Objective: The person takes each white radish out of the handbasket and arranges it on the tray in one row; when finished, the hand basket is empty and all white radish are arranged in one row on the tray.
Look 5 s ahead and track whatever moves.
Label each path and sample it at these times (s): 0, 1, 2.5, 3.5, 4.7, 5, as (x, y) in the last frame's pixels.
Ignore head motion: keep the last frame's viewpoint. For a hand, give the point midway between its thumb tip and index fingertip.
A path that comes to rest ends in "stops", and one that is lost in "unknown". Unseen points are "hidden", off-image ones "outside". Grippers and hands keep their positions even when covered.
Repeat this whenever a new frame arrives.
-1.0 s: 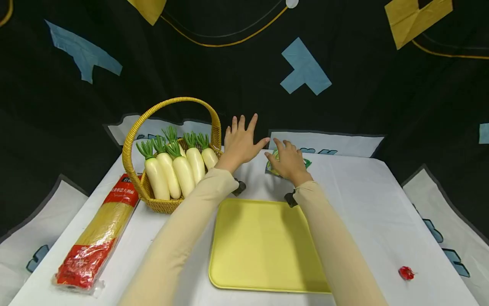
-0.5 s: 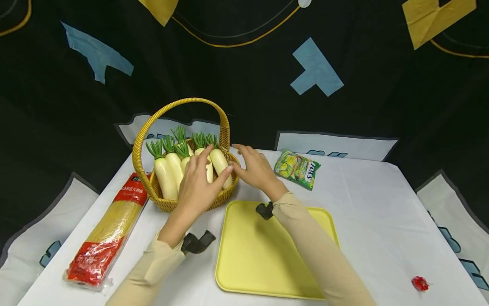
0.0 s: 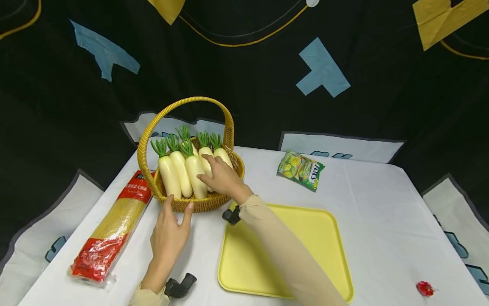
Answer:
white radish with green top: (196, 175) (195, 174) (246, 224) (237, 244) stops
right hand: (196, 164) (187, 169) (241, 208) (230, 227) (221, 163) (208, 155)

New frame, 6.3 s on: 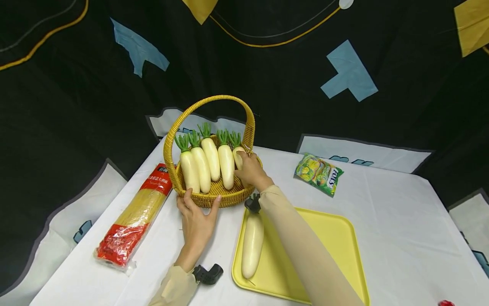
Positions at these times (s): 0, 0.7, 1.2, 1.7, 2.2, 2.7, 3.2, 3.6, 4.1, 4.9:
white radish with green top: (240, 161) (240, 162) (240, 162) (243, 159) (250, 158) (266, 191) (274, 225) (274, 240) (273, 245) (271, 250)
right hand: (230, 160) (231, 161) (230, 160) (235, 154) (242, 152) (260, 182) (269, 214) (267, 226) (263, 231) (266, 211)

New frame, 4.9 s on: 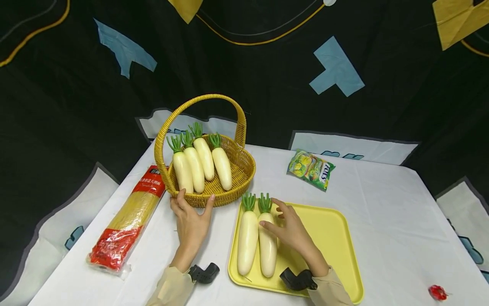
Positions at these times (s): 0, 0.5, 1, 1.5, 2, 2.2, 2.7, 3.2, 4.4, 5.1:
white radish with green top: (222, 167) (222, 167) (222, 167) (221, 168) (221, 167) (221, 167) (222, 167) (222, 161) (286, 221) (284, 243)
right hand: (260, 208) (237, 162) (212, 151) (210, 159) (210, 163) (212, 165) (213, 165) (215, 158) (279, 213) (274, 235)

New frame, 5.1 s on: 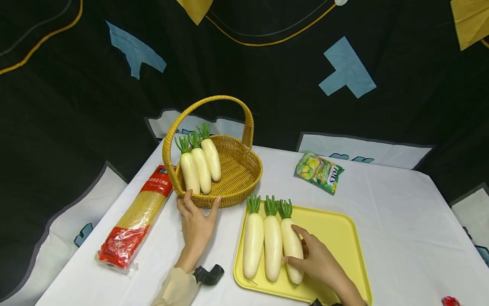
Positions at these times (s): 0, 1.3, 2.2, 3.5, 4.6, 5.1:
white radish with green top: (292, 248) (302, 250) stops
white radish with green top: (211, 158) (211, 158) (211, 158) (211, 159) (217, 151) (223, 151)
right hand: (280, 239) (272, 193) (211, 144) (205, 154) (209, 146) (218, 145)

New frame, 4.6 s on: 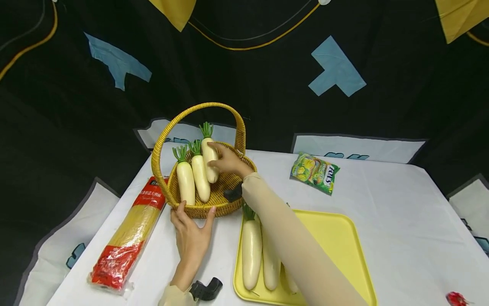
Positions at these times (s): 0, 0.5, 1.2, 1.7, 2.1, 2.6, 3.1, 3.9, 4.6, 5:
white radish with green top: (210, 158) (215, 158) (277, 196) (309, 229) (310, 245) (312, 247) (314, 247) (309, 235) stops
right hand: (202, 153) (210, 152) (270, 190) (299, 221) (299, 235) (298, 237) (298, 232) (241, 162) (197, 160) (191, 166)

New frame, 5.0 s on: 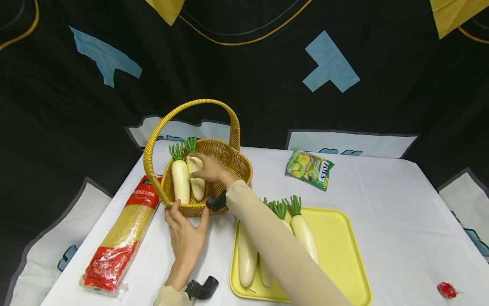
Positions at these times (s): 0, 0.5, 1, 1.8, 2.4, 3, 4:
white radish with green top: (196, 177) (196, 176) (196, 176) (204, 163) (225, 163) (284, 181) (324, 239)
right hand: (185, 164) (187, 171) (186, 171) (195, 157) (216, 157) (276, 173) (309, 229)

